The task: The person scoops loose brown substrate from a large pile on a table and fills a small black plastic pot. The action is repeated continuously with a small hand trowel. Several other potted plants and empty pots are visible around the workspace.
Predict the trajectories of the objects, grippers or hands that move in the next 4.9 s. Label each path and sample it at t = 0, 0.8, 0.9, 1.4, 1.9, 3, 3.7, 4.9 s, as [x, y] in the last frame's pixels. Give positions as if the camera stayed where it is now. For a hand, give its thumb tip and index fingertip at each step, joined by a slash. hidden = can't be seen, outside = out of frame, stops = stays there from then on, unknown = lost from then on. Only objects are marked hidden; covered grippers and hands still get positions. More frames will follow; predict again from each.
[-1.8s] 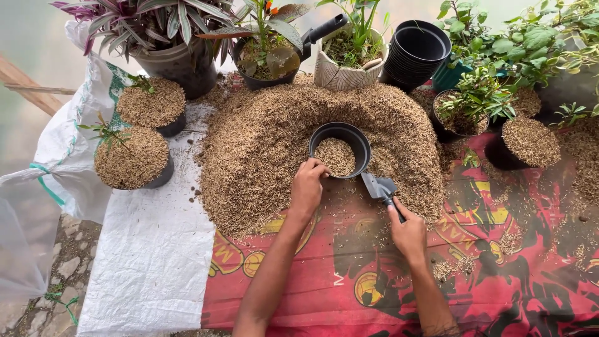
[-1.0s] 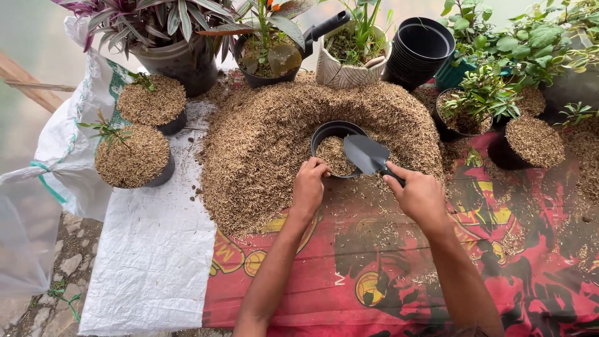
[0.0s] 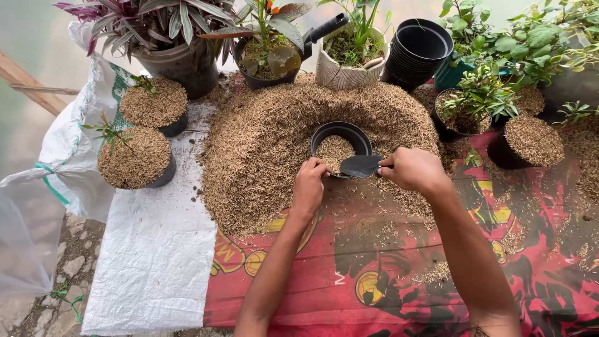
small grey hand trowel with black handle: [370, 167] [356, 161] [357, 156] [369, 155] [364, 160] [361, 163] [366, 155] [361, 170]
right hand: [380, 173]/[379, 166] [367, 170]/[363, 161] [369, 165]/[366, 158] [377, 161]/[379, 160] [370, 165]/[374, 166] [369, 163]/[377, 164] [374, 163]/[376, 161] [371, 174]/[370, 173]

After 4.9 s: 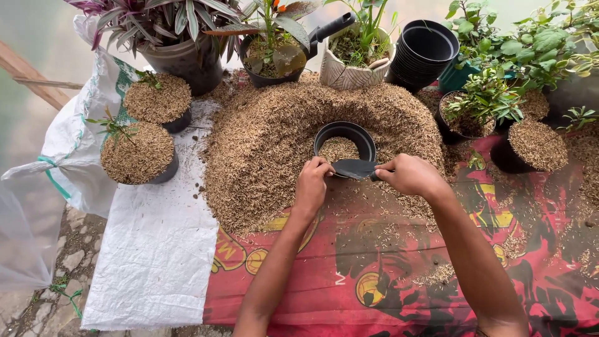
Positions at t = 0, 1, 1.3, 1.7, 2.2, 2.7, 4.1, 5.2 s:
small grey hand trowel with black handle: [364, 169] [379, 182] [402, 201] [394, 198] [400, 182] [386, 157] [400, 174] [364, 161]
right hand: [374, 173]/[373, 173] [399, 203]/[393, 189] [415, 224]/[414, 214] [402, 218]/[404, 207] [411, 206]/[414, 194] [395, 189]/[398, 173] [408, 200]/[411, 186] [378, 170]/[376, 162]

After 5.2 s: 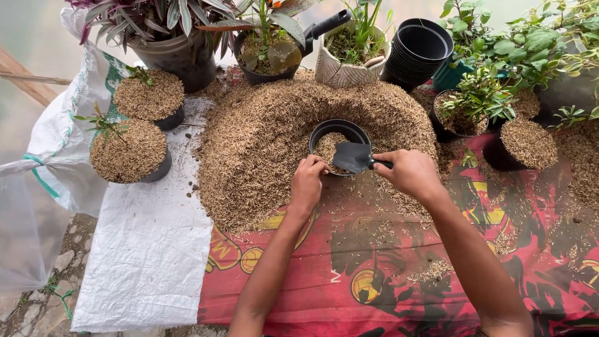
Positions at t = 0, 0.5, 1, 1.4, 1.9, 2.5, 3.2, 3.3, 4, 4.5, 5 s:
small grey hand trowel with black handle: [360, 159] [358, 153] [357, 155] [365, 158] [365, 155] [353, 143] [366, 154] [369, 153] [352, 154] [380, 172] [343, 224]
right hand: [375, 168]/[372, 160] [376, 164]/[373, 156] [375, 166]/[372, 157] [376, 162]/[379, 154] [379, 157]/[385, 160] [365, 151]/[371, 154] [376, 156]/[384, 162] [378, 156]/[388, 159] [366, 166]/[365, 157] [397, 194]/[395, 182] [360, 245]/[359, 237]

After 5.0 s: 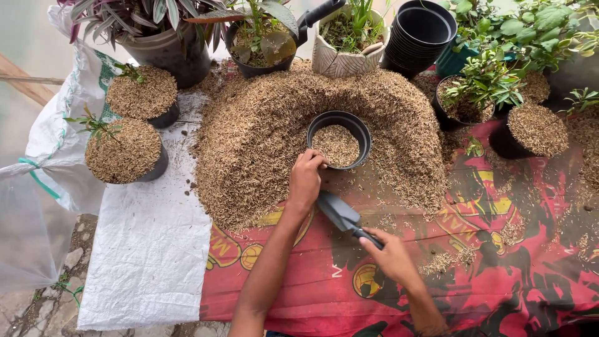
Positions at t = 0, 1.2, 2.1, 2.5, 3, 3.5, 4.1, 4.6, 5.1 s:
small grey hand trowel with black handle: [345, 219] [378, 171] [406, 165] [392, 196] [389, 181] [390, 175] [376, 144] [361, 158] [375, 144]
right hand: [362, 241]/[361, 232] [380, 191]/[385, 185] [411, 197]/[420, 184] [404, 223]/[406, 211] [396, 205]/[400, 194] [395, 198]/[400, 186] [392, 166]/[392, 152] [377, 169]/[374, 159] [392, 153]/[391, 143]

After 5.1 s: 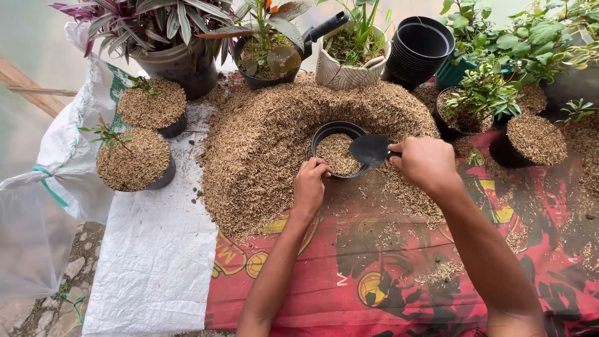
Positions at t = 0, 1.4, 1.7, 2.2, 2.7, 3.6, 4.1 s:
small grey hand trowel with black handle: [377, 152] [366, 162] [366, 159] [364, 161] [359, 155] [371, 156] [374, 164]
right hand: [394, 161]/[393, 151] [373, 158]/[384, 152] [376, 159]/[385, 156] [378, 163]/[379, 156] [375, 165]/[371, 155] [382, 166]/[382, 159] [386, 172]/[386, 166]

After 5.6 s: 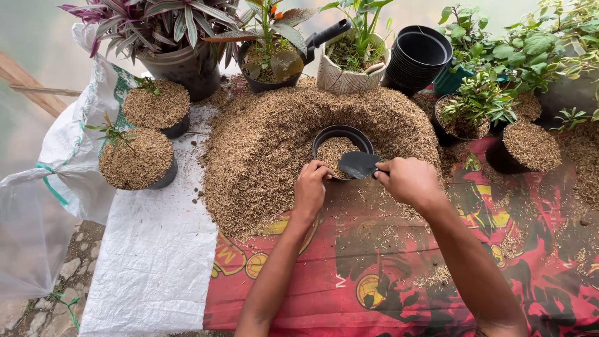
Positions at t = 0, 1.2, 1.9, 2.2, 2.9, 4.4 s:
small grey hand trowel with black handle: [367, 167] [397, 186] [379, 179] [388, 181] [395, 161] [402, 177]
right hand: [378, 175]/[377, 169] [413, 212]/[413, 199] [383, 197]/[385, 187] [395, 202]/[398, 191] [405, 192]/[408, 176] [412, 202]/[414, 189]

